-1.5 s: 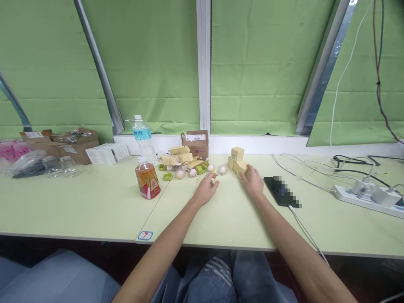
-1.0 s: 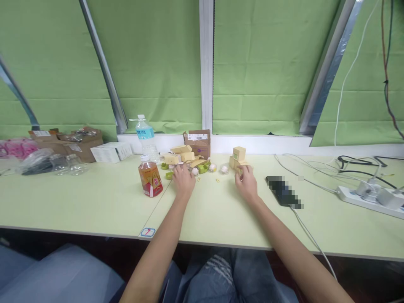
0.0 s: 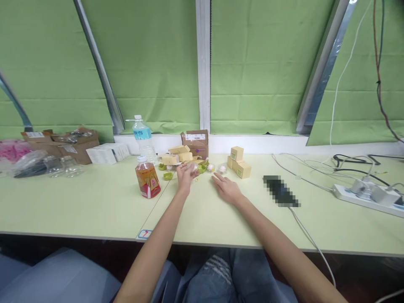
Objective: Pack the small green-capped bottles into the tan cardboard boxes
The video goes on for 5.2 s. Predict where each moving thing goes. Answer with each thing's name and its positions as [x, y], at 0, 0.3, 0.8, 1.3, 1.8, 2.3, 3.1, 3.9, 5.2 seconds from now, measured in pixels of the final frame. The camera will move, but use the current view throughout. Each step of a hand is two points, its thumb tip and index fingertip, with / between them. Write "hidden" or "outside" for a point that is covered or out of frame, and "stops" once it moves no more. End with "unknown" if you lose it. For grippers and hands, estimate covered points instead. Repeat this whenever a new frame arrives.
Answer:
small round pale pink bottle: hidden [197, 176] hidden hidden hidden [206, 176] [206, 177] hidden hidden
green plastic cap: [167, 176] [167, 176] [167, 176] [172, 174] [177, 172] [212, 171] [213, 171] [217, 174] [218, 176]
left hand: [193, 165]/[189, 165] [192, 165]/[197, 169] [217, 177]/[211, 177] [175, 177]/[169, 174] [180, 176]/[174, 170] [211, 177]/[211, 166] [213, 178]/[212, 170] [217, 180]/[216, 173] [218, 182]/[218, 178]
right hand: [218, 185]/[212, 179] [219, 185]/[215, 185] [228, 178]/[225, 176] [226, 174]/[222, 174] [222, 176]/[216, 173] [219, 175]/[215, 173] [218, 174]/[217, 175] [219, 176]/[215, 178] [219, 177]/[217, 181]

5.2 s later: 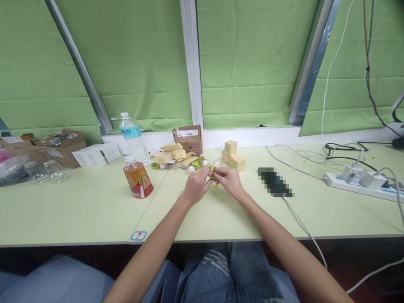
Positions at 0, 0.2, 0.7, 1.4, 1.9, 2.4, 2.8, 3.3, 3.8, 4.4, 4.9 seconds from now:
right hand: [212, 173]/[211, 177] [213, 173]/[211, 176] [212, 171]/[210, 170] [213, 173]/[214, 165] [213, 174]/[209, 168] [214, 171]/[211, 170] [213, 172]/[214, 165] [213, 173]/[210, 171] [212, 174]/[211, 177] [212, 172]/[216, 174] [215, 171]/[216, 168]

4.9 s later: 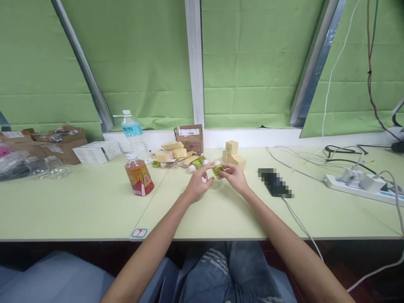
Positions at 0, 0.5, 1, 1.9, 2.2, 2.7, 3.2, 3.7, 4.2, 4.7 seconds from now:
small round pale pink bottle: [205, 179] hidden hidden hidden [202, 182] [199, 167] [207, 166] [212, 170] stops
left hand: [214, 178]/[215, 168] [213, 173]/[212, 171] [211, 174]/[210, 173] [213, 171]/[210, 173] [210, 167]/[209, 174] [200, 160]/[201, 165] [211, 169]/[207, 161] [214, 173]/[215, 165] [215, 174]/[219, 166] [213, 174]/[218, 166]
right hand: [216, 170]/[217, 167] [214, 173]/[213, 169] [216, 174]/[211, 172] [212, 176]/[210, 165] [210, 177]/[210, 165] [214, 171]/[218, 164] [211, 176]/[213, 167] [212, 176]/[212, 166] [212, 175]/[213, 165] [216, 171]/[213, 164]

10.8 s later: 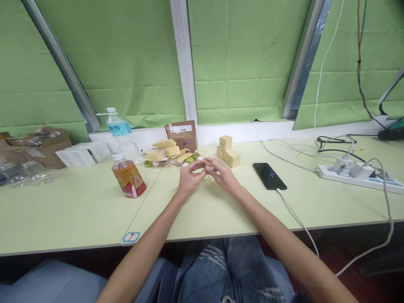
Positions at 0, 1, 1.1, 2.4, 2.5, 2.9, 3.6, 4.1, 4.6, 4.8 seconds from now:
left hand: [207, 169]/[206, 163] [208, 170]/[204, 163] [212, 172]/[208, 161] [214, 171]/[212, 165] [214, 171]/[213, 164] [215, 172]/[213, 166] [216, 172]/[213, 164] [212, 169]/[208, 160] [215, 174]/[211, 158] [215, 175]/[216, 175]
right hand: [207, 170]/[202, 166] [207, 172]/[203, 166] [208, 171]/[204, 164] [213, 164]/[208, 165] [213, 163]/[208, 165] [213, 164]/[208, 165] [214, 163]/[208, 165] [208, 175]/[204, 160] [211, 172]/[207, 158] [214, 169]/[214, 156]

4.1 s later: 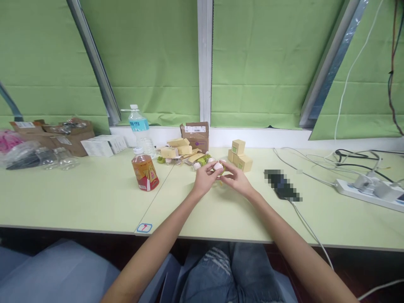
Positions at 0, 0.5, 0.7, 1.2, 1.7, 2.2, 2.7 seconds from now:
small round pale pink bottle: [218, 167] [221, 168] [227, 166] [221, 170] [221, 170] hidden hidden
left hand: [225, 170]/[221, 162] [227, 176]/[224, 160] [228, 177]/[229, 177] [225, 174]/[222, 159] [226, 172]/[219, 163] [228, 186]/[223, 166] [228, 186]/[225, 170]
right hand: [221, 176]/[218, 161] [223, 174]/[220, 159] [227, 170]/[227, 158] [225, 172]/[220, 160] [229, 164]/[228, 167] [227, 172]/[230, 176] [227, 177]/[230, 179]

